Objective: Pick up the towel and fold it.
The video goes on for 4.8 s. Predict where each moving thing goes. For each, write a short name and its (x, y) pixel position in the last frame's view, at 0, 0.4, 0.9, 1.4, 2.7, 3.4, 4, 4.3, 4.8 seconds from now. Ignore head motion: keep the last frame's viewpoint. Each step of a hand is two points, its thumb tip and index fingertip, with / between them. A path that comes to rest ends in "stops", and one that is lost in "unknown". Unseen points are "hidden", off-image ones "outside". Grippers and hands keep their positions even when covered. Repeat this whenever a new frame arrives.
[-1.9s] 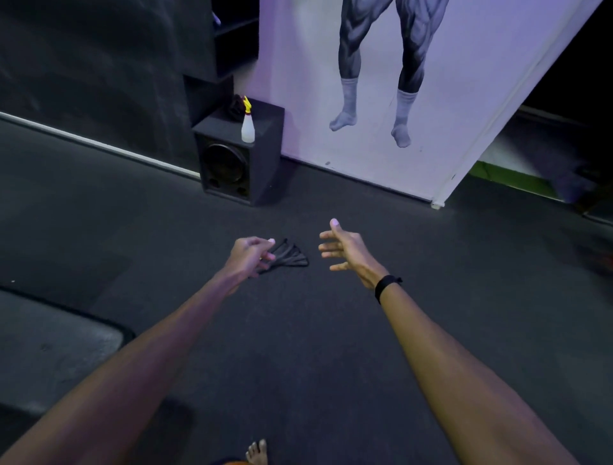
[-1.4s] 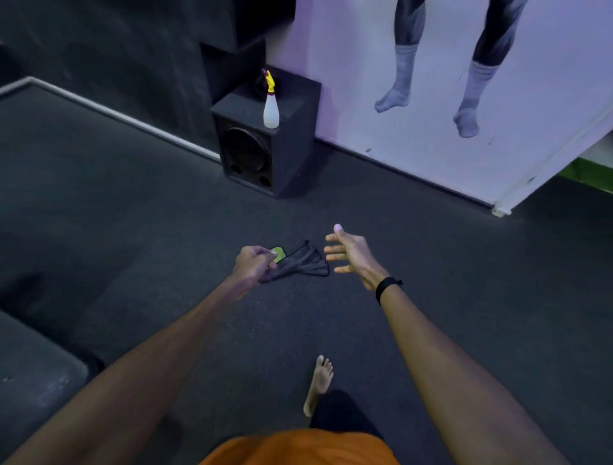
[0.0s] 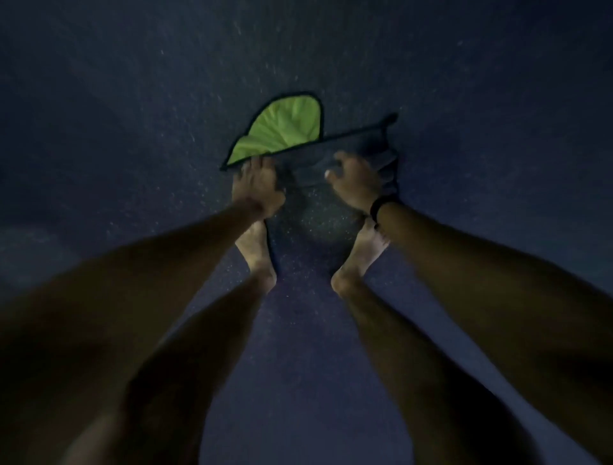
gray and green towel: (306, 151) (295, 157) (374, 253) hidden hidden hidden hidden hidden hidden
left hand: (278, 191)/(267, 164) (271, 201)/(264, 190) (283, 279)/(209, 256) unknown
right hand: (328, 172)/(334, 163) (355, 185)/(362, 177) outside unknown

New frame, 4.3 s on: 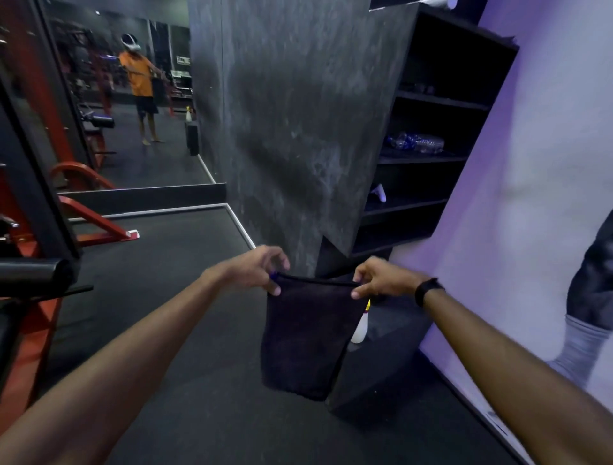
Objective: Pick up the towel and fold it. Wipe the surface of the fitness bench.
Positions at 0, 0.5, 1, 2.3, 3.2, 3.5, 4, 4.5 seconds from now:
gray and green towel: (310, 334) (313, 331) (307, 297) (118, 378) outside outside outside outside
left hand: (278, 299)/(285, 273) (282, 294)/(277, 280) (280, 276)/(272, 251) (30, 388)/(38, 376) outside outside outside outside
right hand: (353, 299)/(359, 289) (329, 296)/(332, 295) (337, 281)/(344, 263) (155, 349)/(167, 334) outside outside outside outside

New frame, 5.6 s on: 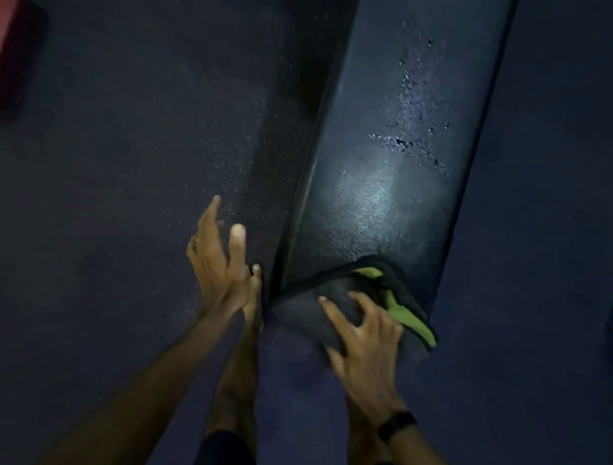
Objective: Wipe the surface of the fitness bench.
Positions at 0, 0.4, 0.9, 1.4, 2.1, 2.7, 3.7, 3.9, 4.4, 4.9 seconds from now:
gray and green towel: (350, 309) (313, 184) (293, 261) (295, 256) (317, 306) (413, 322) (454, 176) (440, 239) (461, 144) (445, 218)
left hand: (233, 222)/(217, 194) (215, 239)/(203, 212) (189, 230)/(184, 205) (207, 225)/(206, 200) (270, 218)/(265, 192) (289, 198)/(286, 202) (293, 196)/(305, 236) (294, 195)/(306, 236) (292, 197)/(296, 228) (314, 109)/(308, 151)
right hand: (327, 337)/(325, 292) (260, 200)/(280, 190) (246, 303)/(266, 290) (246, 295)/(258, 280) (285, 323)/(265, 312) (379, 343)/(415, 306) (464, 149)/(490, 147) (428, 233)/(472, 214) (470, 118)/(501, 125) (443, 199)/(484, 189)

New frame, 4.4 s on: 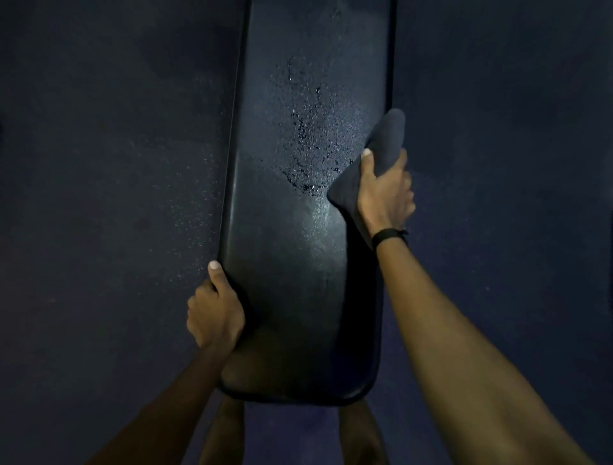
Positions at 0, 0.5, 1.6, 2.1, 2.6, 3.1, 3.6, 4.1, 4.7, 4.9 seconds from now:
gray and green towel: (372, 175) (365, 253) (346, 164) (326, 83) (323, 78) (301, 150) (285, 187) (257, 193) (290, 305) (352, 202)
left hand: (210, 263)/(229, 287) (217, 174)/(230, 209) (218, 173)/(239, 210) (216, 175)/(233, 214) (215, 174)/(238, 213) (214, 175)/(235, 213) (207, 174)/(241, 205) (140, 204)/(177, 203) (141, 194)/(184, 195) (171, 186)/(208, 187)
right hand: (369, 152)/(405, 149) (357, 235)/(399, 215) (316, 169)/(333, 130) (294, 76)/(310, 48) (293, 47)/(311, 34) (269, 146)/(276, 113) (262, 199)/(268, 163) (228, 218)/(223, 175) (276, 291)/(287, 241) (344, 179)/(362, 164)

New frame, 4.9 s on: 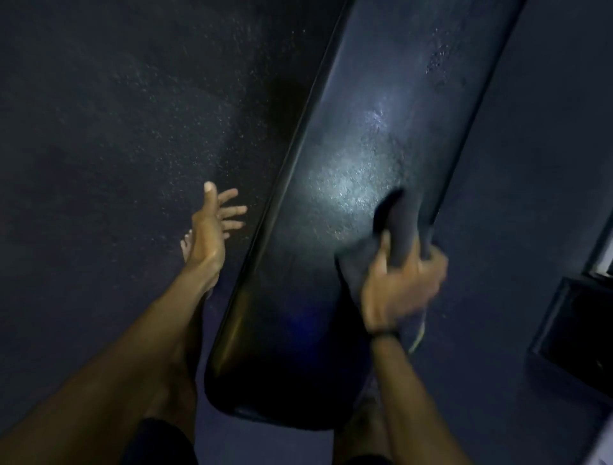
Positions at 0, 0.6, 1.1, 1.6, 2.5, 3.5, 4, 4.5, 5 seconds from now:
gray and green towel: (391, 264) (311, 311) (265, 335) (278, 326) (364, 171) (456, 138) (462, 94) (439, 150) (500, 3)
left hand: (203, 185)/(239, 189) (214, 191)/(251, 206) (184, 183)/(228, 201) (196, 191)/(235, 208) (225, 152)/(260, 168) (309, 51)/(298, 107) (311, 48)/(308, 105) (318, 48)/(304, 98) (308, 49)/(288, 92)
right hand: (391, 239)/(411, 228) (275, 324)/(296, 271) (214, 364)/(223, 309) (233, 344)/(242, 292) (329, 169)/(352, 130) (466, 107)/(497, 101) (485, 63)/(514, 64) (438, 135)/(478, 120) outside

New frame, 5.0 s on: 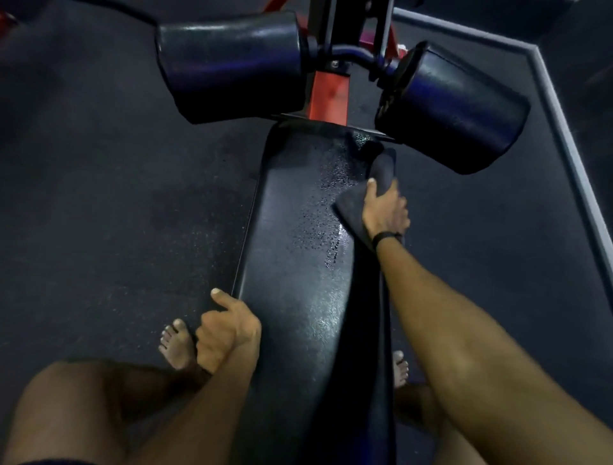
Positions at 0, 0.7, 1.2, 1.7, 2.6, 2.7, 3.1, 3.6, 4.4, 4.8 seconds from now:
gray and green towel: (371, 201) (344, 196) (316, 325) (312, 215) (265, 231) (246, 318) (272, 177) (285, 269) (357, 262) (371, 178)
left hand: (216, 289)/(213, 316) (214, 292)/(223, 320) (212, 294)/(225, 319) (212, 294)/(229, 317) (135, 264)/(161, 265) (127, 255)/(151, 254) (161, 241)/(175, 239) (196, 224)/(207, 233) (244, 205)/(239, 228) (249, 201)/(244, 235)
right hand: (376, 182)/(397, 182) (308, 187)/(327, 167) (274, 339)/(281, 295) (276, 218)/(284, 189) (221, 259)/(242, 245) (195, 365)/(217, 341) (230, 191)/(249, 190) (226, 300)/(231, 270) (326, 242)/(372, 222) (359, 159)/(391, 153)

